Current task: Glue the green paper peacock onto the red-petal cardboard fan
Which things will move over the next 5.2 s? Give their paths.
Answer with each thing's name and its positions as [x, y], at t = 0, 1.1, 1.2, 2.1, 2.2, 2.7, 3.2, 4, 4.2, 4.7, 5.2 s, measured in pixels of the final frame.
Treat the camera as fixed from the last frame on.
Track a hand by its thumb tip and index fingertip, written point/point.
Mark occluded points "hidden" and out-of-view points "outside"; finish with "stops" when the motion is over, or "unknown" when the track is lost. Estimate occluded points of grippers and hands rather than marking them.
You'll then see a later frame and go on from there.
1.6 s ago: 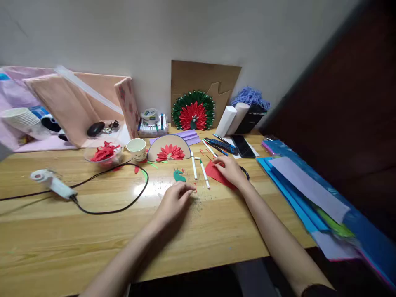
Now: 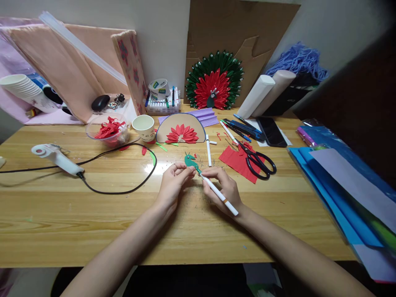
white marker with green tip: [218, 194] [218, 194] [220, 191] [227, 176] [225, 176] [227, 179] [230, 176] [243, 181] [231, 190] [232, 193] [234, 190]
tiny thin stick: [197, 169] [197, 169] [198, 169] [204, 171] [204, 172] [205, 172] [206, 173] [202, 171] stops
left hand: [196, 167]/[186, 167] [197, 167]/[187, 168] [197, 167]/[187, 168] [202, 171]/[191, 168] [203, 172]/[191, 167] [206, 173]/[196, 167] [204, 171]/[196, 165] [204, 175]/[193, 167] stops
right hand: [205, 181]/[203, 176] [206, 181]/[203, 175] [207, 180]/[204, 175] [210, 172]/[210, 170] [209, 174]/[210, 172] [206, 175]/[214, 172] [209, 175]/[216, 172] [226, 169]/[219, 159] [215, 184]/[210, 177] stops

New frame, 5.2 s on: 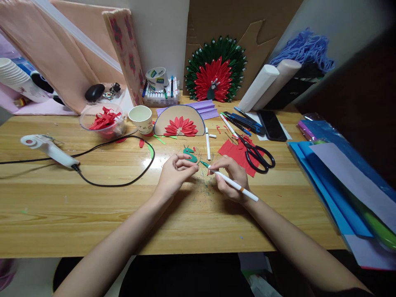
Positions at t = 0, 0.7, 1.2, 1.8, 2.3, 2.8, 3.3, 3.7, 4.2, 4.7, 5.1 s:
white marker with green tip: [232, 183] [229, 181] [230, 179] [228, 179] [229, 179] [228, 180] [227, 167] [224, 168] [226, 173] [231, 170] [236, 174]
tiny thin stick: [199, 163] [198, 163] [197, 164] [198, 164] [200, 164] [200, 164] [201, 166] [204, 166] [207, 169] [203, 166] [200, 162]
left hand: [201, 166]/[190, 159] [199, 167]/[189, 159] [199, 166]/[189, 159] [200, 165]/[189, 159] [200, 166]/[189, 158] [199, 165]/[189, 157] [201, 168]/[191, 159] [203, 168]/[193, 159] [207, 168]/[207, 169] [202, 166]/[196, 165] [200, 162]/[198, 163]
right hand: [215, 177]/[211, 172] [213, 176]/[208, 171] [213, 175]/[209, 169] [213, 174]/[208, 170] [212, 174]/[208, 169] [213, 175]/[208, 170] [213, 166]/[208, 162] [209, 170]/[208, 167] [208, 174]/[211, 170] [216, 168]/[214, 163] [221, 171]/[219, 166]

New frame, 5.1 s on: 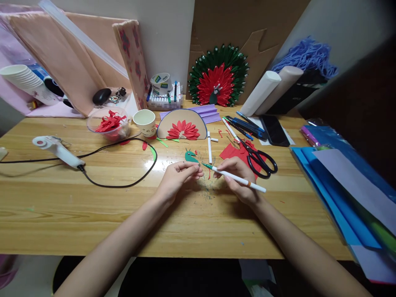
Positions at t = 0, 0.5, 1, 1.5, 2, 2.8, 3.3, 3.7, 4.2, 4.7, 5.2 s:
green paper peacock: [191, 158] [191, 158] [191, 158] [191, 158] [191, 158] [205, 153] [196, 162] [193, 164] [192, 165] [194, 163] [195, 161]
white marker with green tip: [237, 178] [234, 178] [235, 175] [236, 157] [216, 142] stops
tiny thin stick: [202, 165] [202, 165] [202, 164] [198, 163] [174, 148] [179, 150] [186, 160] [185, 161] [185, 162] hidden hidden
left hand: [202, 166]/[200, 166] [203, 167]/[200, 167] [203, 167]/[200, 166] [200, 164]/[197, 164] [176, 148]/[174, 151] [177, 150]/[178, 148] [184, 161]/[184, 149] [184, 162]/[184, 149] [184, 162]/[182, 148] [185, 159]/[181, 146] [183, 152]/[179, 145]
right hand: [222, 175]/[220, 170] [220, 174]/[217, 170] [221, 173]/[218, 168] [230, 157]/[224, 152] [204, 157]/[207, 154] [211, 157]/[201, 153] [199, 173]/[197, 161] [197, 175]/[197, 161] [196, 176]/[195, 161] [197, 173]/[197, 157] [198, 172]/[199, 159]

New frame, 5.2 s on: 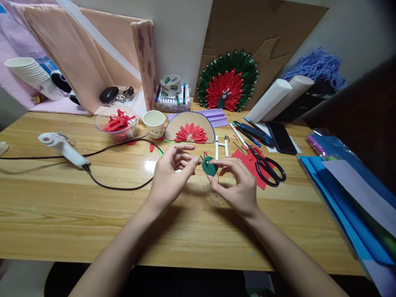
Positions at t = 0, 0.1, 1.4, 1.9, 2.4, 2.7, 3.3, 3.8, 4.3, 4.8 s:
green paper peacock: [209, 167] [209, 167] [230, 182] [227, 182] [222, 175] [212, 159] [200, 165] [202, 163] [237, 142] [205, 159]
left hand: [200, 157]/[194, 149] [200, 157]/[194, 149] [217, 185]/[228, 180] [214, 183]/[226, 181] [214, 182]/[222, 164] [194, 153]/[188, 155] [205, 165]/[200, 173] [191, 154]/[192, 160] [140, 134]/[153, 139] [206, 164]/[202, 167]
right hand: [210, 177]/[213, 164] [211, 177]/[214, 164] [227, 176]/[232, 176] [230, 176]/[230, 176] [222, 176]/[225, 173] [212, 166]/[216, 161] [204, 174]/[208, 174] [205, 171]/[209, 173] [236, 147]/[232, 154] [207, 165]/[209, 171]

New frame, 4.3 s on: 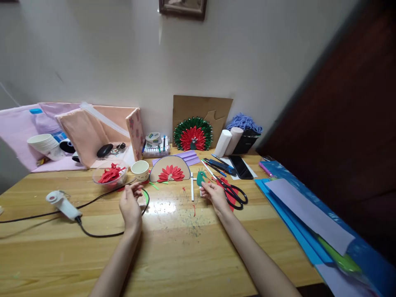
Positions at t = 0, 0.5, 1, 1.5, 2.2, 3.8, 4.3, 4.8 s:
green paper peacock: [201, 179] [180, 195] [173, 192] [167, 188] [165, 191] [163, 207] stops
white paper cup: [140, 170] [140, 170] [140, 170] [140, 170] [140, 170] [145, 185] stops
left hand: [131, 183]/[141, 184] [180, 199]/[180, 202] unknown
right hand: [200, 183]/[201, 188] [181, 200]/[186, 205] unknown

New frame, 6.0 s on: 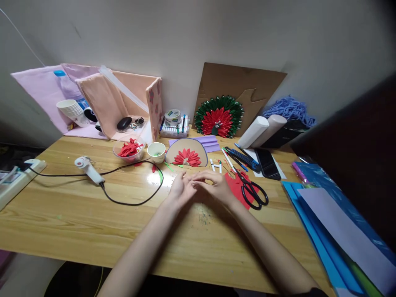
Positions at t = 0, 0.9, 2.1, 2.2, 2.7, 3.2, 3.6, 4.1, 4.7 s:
left hand: [188, 171]/[196, 173] [174, 173]/[170, 180] [181, 193]/[176, 187] stops

